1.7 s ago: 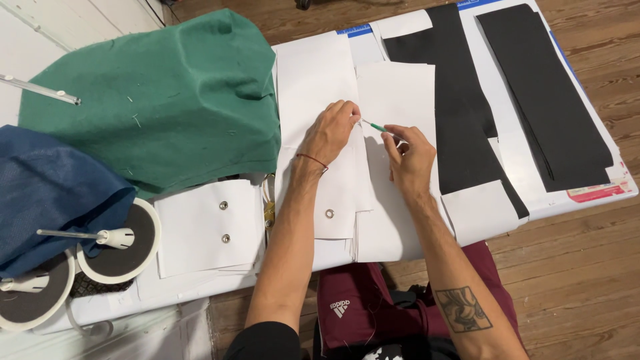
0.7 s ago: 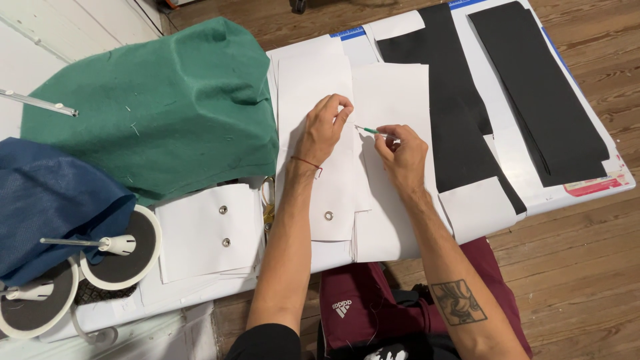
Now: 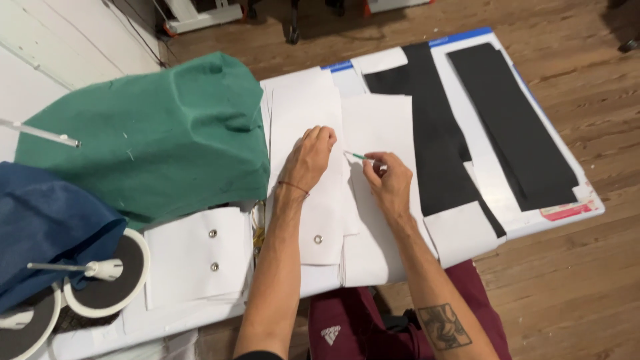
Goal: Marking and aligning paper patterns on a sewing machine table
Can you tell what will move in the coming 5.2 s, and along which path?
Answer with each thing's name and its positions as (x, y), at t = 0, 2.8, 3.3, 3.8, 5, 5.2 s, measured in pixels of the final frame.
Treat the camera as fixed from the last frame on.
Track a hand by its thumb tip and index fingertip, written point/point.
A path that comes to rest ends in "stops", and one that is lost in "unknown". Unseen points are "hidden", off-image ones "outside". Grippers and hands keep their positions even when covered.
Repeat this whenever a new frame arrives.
green seam ripper: (360, 157) hidden hidden hidden (459, 321) outside
small white piece with two eyelets: (196, 255) (196, 255) (196, 255) (197, 276) outside (334, 319)
long white rectangular piece: (380, 180) (380, 180) (380, 180) (380, 180) (389, 201) (416, 269)
left hand: (337, 143)/(331, 144) (222, 265)/(205, 286) (94, 345)/(97, 321) (153, 307)/(137, 319) outside/(194, 353) (265, 353)/(258, 301)

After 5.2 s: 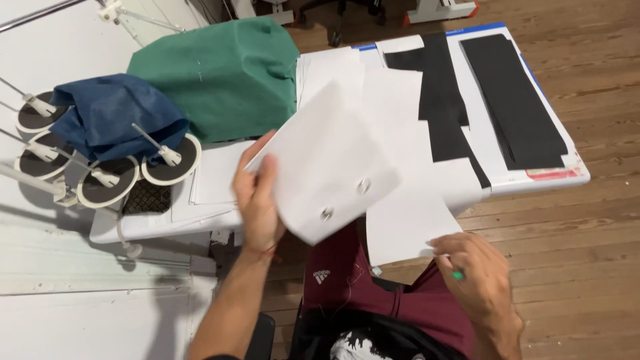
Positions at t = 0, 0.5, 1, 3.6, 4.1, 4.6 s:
green seam ripper: (457, 275) outside outside hidden hidden hidden
small white piece with two eyelets: (322, 165) (516, 305) outside hidden hidden outside
long white rectangular piece: (408, 205) outside outside hidden hidden outside
left hand: (272, 157)/(272, 136) (465, 300)/(461, 242) outside outside (455, 325)/(450, 315) outside
right hand: (432, 250)/(446, 264) outside outside unknown

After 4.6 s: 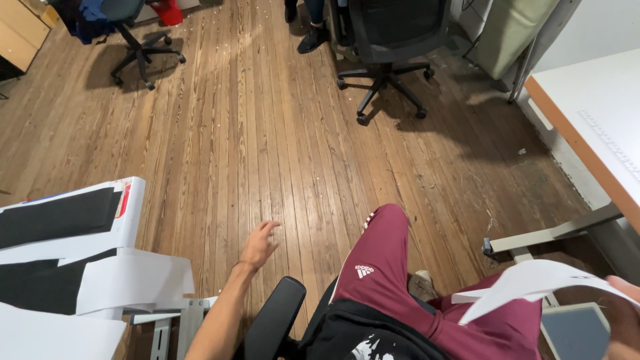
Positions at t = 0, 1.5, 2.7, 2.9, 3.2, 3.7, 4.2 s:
small white piece with two eyelets: (545, 283) (603, 269) outside outside outside outside outside
long white rectangular piece: (470, 297) (522, 315) outside outside outside outside outside
left hand: (281, 238)/(279, 236) (557, 215)/(517, 227) outside outside outside outside outside
right hand: (590, 287)/(586, 309) outside outside outside outside outside outside

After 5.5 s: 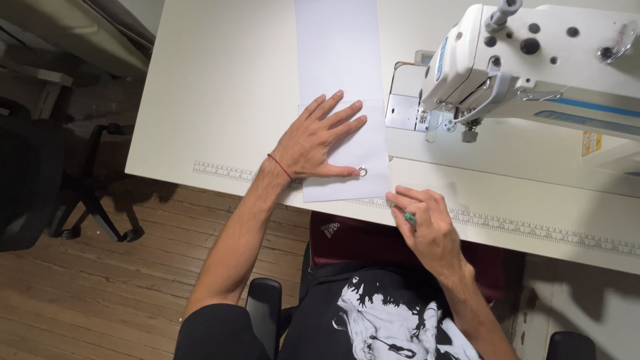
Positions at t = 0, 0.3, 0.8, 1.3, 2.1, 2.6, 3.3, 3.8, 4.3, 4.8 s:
green seam ripper: (409, 217) (405, 221) (404, 220) (406, 229) (420, 249) (430, 245) (470, 129) (433, 145) (431, 142) (435, 167)
small white piece with two eyelets: (347, 152) (348, 155) (345, 151) (348, 155) (367, 170) (368, 172) (368, 172) (368, 171) (367, 176) (364, 176)
long white rectangular piece: (341, 85) (342, 89) (341, 86) (346, 91) (370, 103) (367, 94) (377, 91) (377, 85) (380, 92) (378, 92)
left hand: (361, 180)/(368, 120) (360, 180)/(369, 121) (377, 162)/(370, 115) (384, 182)/(377, 120) (402, 199)/(403, 135) (397, 178)/(395, 121) (396, 179)/(403, 122) (426, 179)/(429, 122) (430, 187)/(436, 133) (396, 176)/(405, 126)
right hand: (388, 208)/(403, 217) (392, 209)/(403, 221) (393, 208)/(398, 211) (392, 214)/(398, 216) (403, 233)/(412, 232) (407, 233)/(421, 234) (466, 134)/(475, 131) (438, 154)/(444, 143) (448, 154)/(453, 147) (462, 136)/(479, 143)

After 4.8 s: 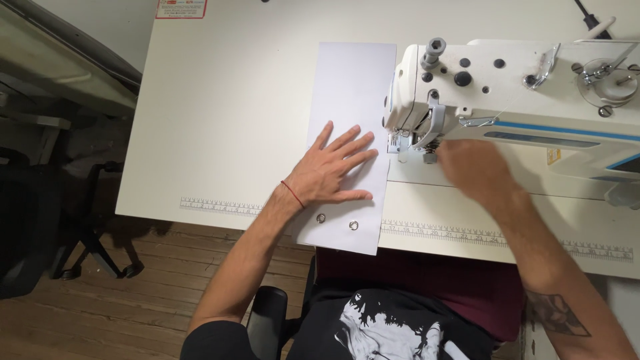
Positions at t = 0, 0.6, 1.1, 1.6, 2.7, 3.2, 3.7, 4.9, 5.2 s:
green seam ripper: (413, 187) (420, 218) (405, 245) (408, 253) (398, 277) (395, 262) (395, 260) (396, 253) (395, 251)
small white piece with two eyelets: (345, 202) (343, 201) (352, 191) (352, 187) (354, 197) (356, 185) stops
long white rectangular piece: (350, 122) (353, 121) (355, 111) (356, 110) (357, 120) (361, 107) stops
left hand: (375, 199)/(379, 151) (372, 198)/(376, 149) (378, 186)/(384, 137) (380, 184)/(382, 134) (380, 195)/(385, 146) (381, 183)/(388, 134) (382, 181)/(388, 133) stops
right hand: (435, 155)/(453, 161) (410, 220)/(425, 214) (383, 250)/(406, 242) (385, 248)/(410, 251) (389, 251)/(402, 264) (388, 237)/(398, 246) stops

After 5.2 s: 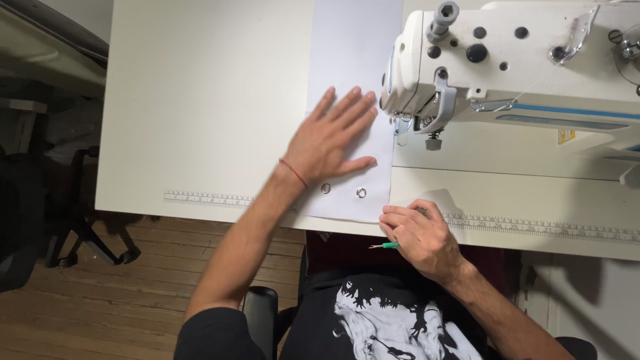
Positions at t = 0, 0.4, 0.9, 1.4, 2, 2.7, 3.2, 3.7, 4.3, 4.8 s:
green seam ripper: (390, 245) (389, 248) (413, 246) (489, 183) stops
long white rectangular piece: (351, 82) (349, 96) (344, 104) (345, 108) (346, 105) (347, 102) (348, 106) (346, 107) (349, 101) (349, 92)
left hand: (379, 163)/(381, 112) (388, 183)/(394, 138) (385, 210)/(391, 140) (380, 221)/(387, 141) (379, 222)/(385, 137) (380, 222)/(386, 136) (380, 225)/(386, 140) (378, 225)/(385, 140) (385, 217)/(390, 134) (386, 206)/(390, 124)
right hand: (380, 225)/(394, 236) (377, 228)/(394, 241) (388, 240)/(410, 248) (482, 193)/(508, 195) (445, 226)/(463, 213) (580, 203)/(604, 182) (577, 201)/(605, 180) (528, 214)/(565, 191) (388, 248)/(383, 227) (393, 236)/(386, 214)

